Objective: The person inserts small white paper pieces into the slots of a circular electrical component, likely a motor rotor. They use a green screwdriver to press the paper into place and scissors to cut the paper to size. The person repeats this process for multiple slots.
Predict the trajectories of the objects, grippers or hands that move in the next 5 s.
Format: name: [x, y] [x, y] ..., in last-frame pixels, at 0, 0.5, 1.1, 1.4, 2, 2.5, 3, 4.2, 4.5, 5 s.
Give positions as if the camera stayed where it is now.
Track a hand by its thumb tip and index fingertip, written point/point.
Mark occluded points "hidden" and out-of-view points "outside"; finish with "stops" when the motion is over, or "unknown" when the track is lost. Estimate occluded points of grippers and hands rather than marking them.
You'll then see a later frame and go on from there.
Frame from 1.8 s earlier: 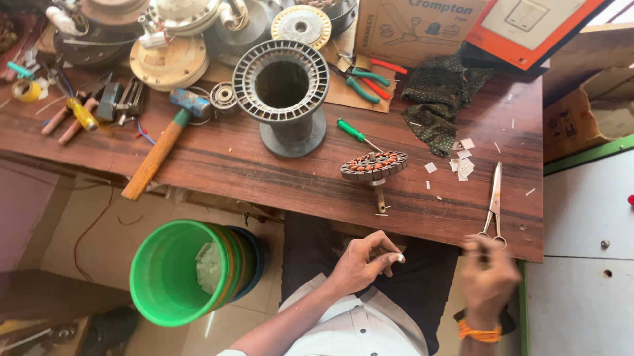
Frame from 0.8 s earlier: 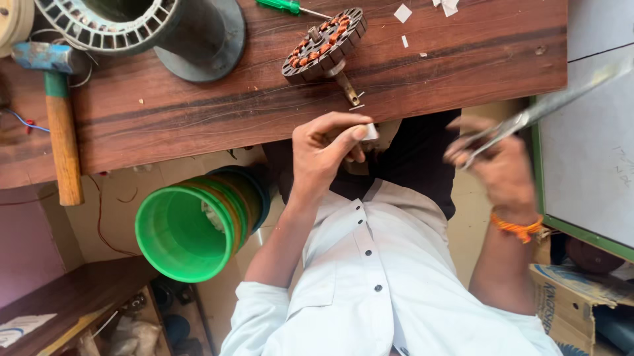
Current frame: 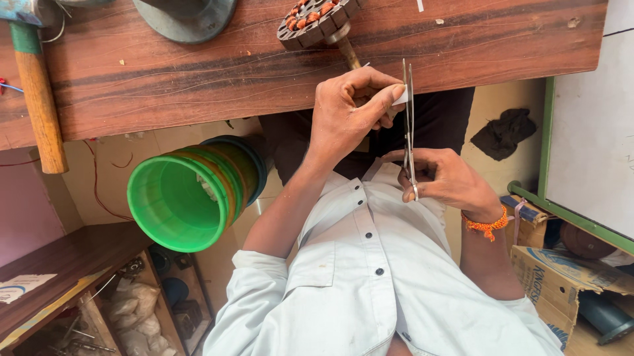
metal scissors: [410, 138] [425, 125] outside [571, 6] stops
small white paper piece: [401, 96] [400, 86] [333, 151] [365, 125] [369, 134] [357, 127] [364, 116] [384, 136] [378, 134] [380, 142]
left hand: [399, 89]/[400, 88] [396, 81]/[400, 79] [328, 150]/[330, 146] [355, 130]/[359, 126] [363, 133]/[364, 130] [353, 127]/[351, 128] [367, 115]/[364, 107] [377, 137]/[379, 130] [376, 137]/[366, 134] [378, 145]/[370, 140]
right hand: [402, 199]/[387, 161] [416, 181]/[405, 160] [518, 50]/[536, 11] [367, 136]/[359, 112] [377, 141]/[375, 136] [361, 129]/[358, 115] [374, 118]/[372, 103] [382, 136]/[392, 130] [382, 131]/[384, 120] [379, 133]/[389, 127]

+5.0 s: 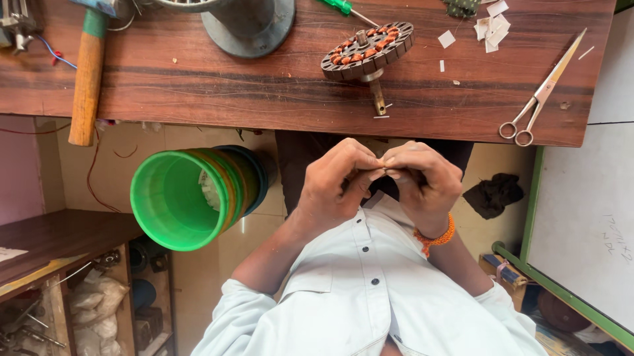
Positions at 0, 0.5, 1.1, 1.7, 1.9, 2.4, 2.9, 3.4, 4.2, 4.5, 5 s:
copper-wound motor rotor with shaft: [367, 52] [367, 52] [367, 52] [378, 53] [381, 75] [392, 69] [391, 63] [389, 66] [401, 44] [401, 49] [402, 50]
small white paper piece: [383, 169] [386, 180] [395, 161] [440, 125] [409, 81] [409, 72] [409, 63] [401, 72] [412, 49] stops
left hand: [381, 171]/[376, 165] [384, 190]/[386, 169] [393, 164]/[389, 150] [370, 70]/[374, 43] [380, 85]/[382, 60] [393, 78]/[397, 49] [394, 71]/[397, 46] [393, 79]/[403, 40] [402, 60]/[407, 36] [398, 65]/[401, 50] [401, 62]/[398, 53]
right hand: [383, 162]/[393, 158] [396, 170]/[399, 168] [410, 157]/[402, 156] [439, 118]/[444, 119] [421, 76]/[423, 75] [419, 62]/[416, 63] [419, 60]/[418, 56] [414, 69]/[412, 63] [417, 50]/[416, 50] [423, 56]/[419, 57] [423, 57]/[418, 57]

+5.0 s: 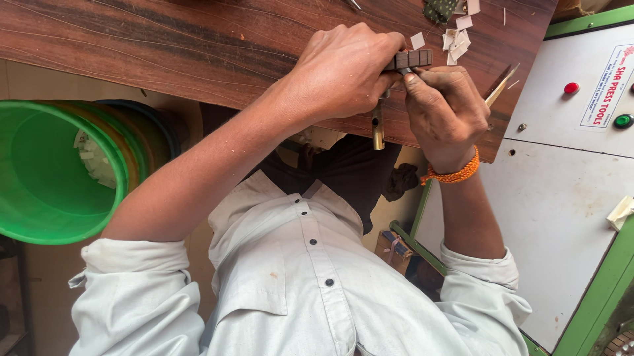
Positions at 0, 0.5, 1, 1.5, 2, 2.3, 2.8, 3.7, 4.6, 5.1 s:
copper-wound motor rotor with shaft: [389, 62] [388, 64] [376, 80] [371, 105] [371, 102] [375, 97] [373, 87] [365, 81] [363, 104] [368, 60]
left hand: [384, 74]/[382, 63] [382, 75]/[391, 60] [372, 92]/[381, 69] [357, 119]/[382, 81] [369, 126]/[369, 89] [376, 120]/[373, 89] [370, 115]/[365, 83] [364, 107]/[355, 78] [335, 103]/[353, 90] [355, 79]/[371, 37]
right hand: [409, 77]/[410, 78] [410, 82]/[412, 77] [384, 95]/[401, 83] [367, 115]/[394, 75] [365, 120]/[387, 89] [370, 115]/[389, 89] [368, 107]/[386, 85] [366, 100]/[378, 81] [439, 104]/[435, 93] [471, 90]/[467, 82]

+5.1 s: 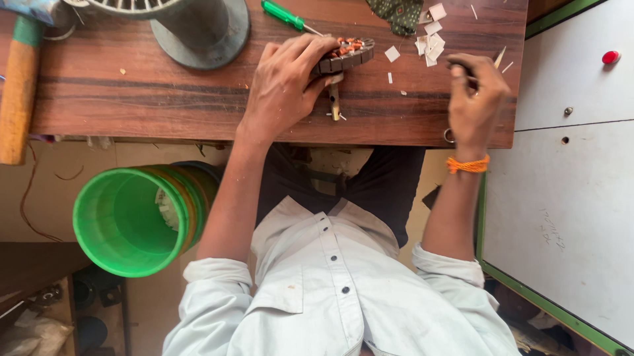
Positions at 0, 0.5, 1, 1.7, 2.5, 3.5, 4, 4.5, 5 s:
copper-wound motor rotor with shaft: [335, 57] [325, 51] [321, 56] [337, 57] [351, 49] [356, 50] [362, 50] [355, 51] [349, 48]
green screwdriver: [296, 23] [296, 23] [343, 48] [405, 81] [394, 86] [402, 73] [406, 82] [458, 39] [343, 17]
left hand: [335, 78]/[334, 39] [324, 86]/[319, 39] [322, 79]/[315, 42] [334, 77]/[339, 41] [345, 60]/[359, 37] [357, 61]/[368, 36] [359, 60]/[374, 34] [354, 67]/[361, 39] [345, 70]/[352, 29]
right hand: [456, 64]/[450, 58] outside outside [399, 84]/[460, 56] [383, 91]/[406, 83] [395, 73]/[413, 61] [398, 88]/[413, 69] [440, 46]/[457, 28] [372, 50]/[377, 18]

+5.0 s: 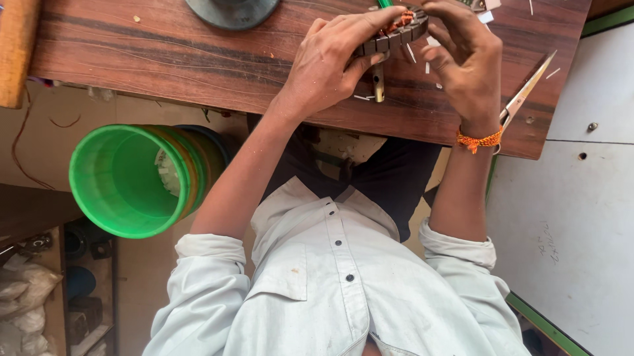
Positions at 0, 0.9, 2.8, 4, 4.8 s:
copper-wound motor rotor with shaft: [386, 34] [365, 18] [361, 15] stops
small white paper piece: hidden hidden hidden [420, 139] [375, 183]
left hand: [377, 57]/[393, 13] [351, 26]/[360, 1] [305, 157]/[301, 156] [340, 185]/[334, 178] [378, 190]/[370, 180]
right hand: [410, 40]/[421, 4] [367, 28]/outside [538, 14]/[551, 13] [419, 145]/[421, 126] [380, 180]/[383, 177]

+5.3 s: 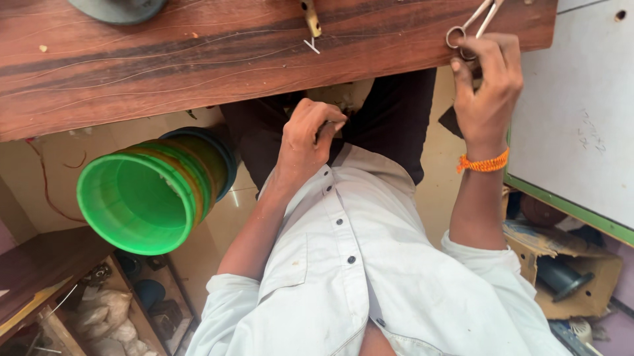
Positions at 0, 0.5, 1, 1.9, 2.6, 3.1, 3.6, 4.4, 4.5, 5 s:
metal scissors: [485, 12] [496, 10] [485, 53] [415, 108] [414, 108] [404, 109] [399, 112] [472, 61] [465, 63] [447, 58]
small white paper piece: [340, 125] [341, 104] [404, 74] [419, 70] [420, 66] [406, 64] [399, 66] [400, 98] [395, 100] [385, 87]
left hand: [334, 123]/[339, 117] [336, 100]/[341, 87] [399, 67]/[403, 63] [420, 56]/[415, 61] [423, 52]/[417, 58] [409, 49]/[405, 54] [401, 49]/[397, 54] [399, 97]/[399, 87] [396, 98]/[401, 89] [391, 90]/[390, 82]
right hand: [459, 60]/[462, 50] [475, 80]/[505, 39] [493, 101]/[489, 76] [400, 180]/[381, 139] [402, 178]/[385, 141] [396, 169]/[386, 149] [400, 169]/[391, 157] [406, 93]/[410, 77] [403, 99]/[406, 83] [390, 92]/[398, 76]

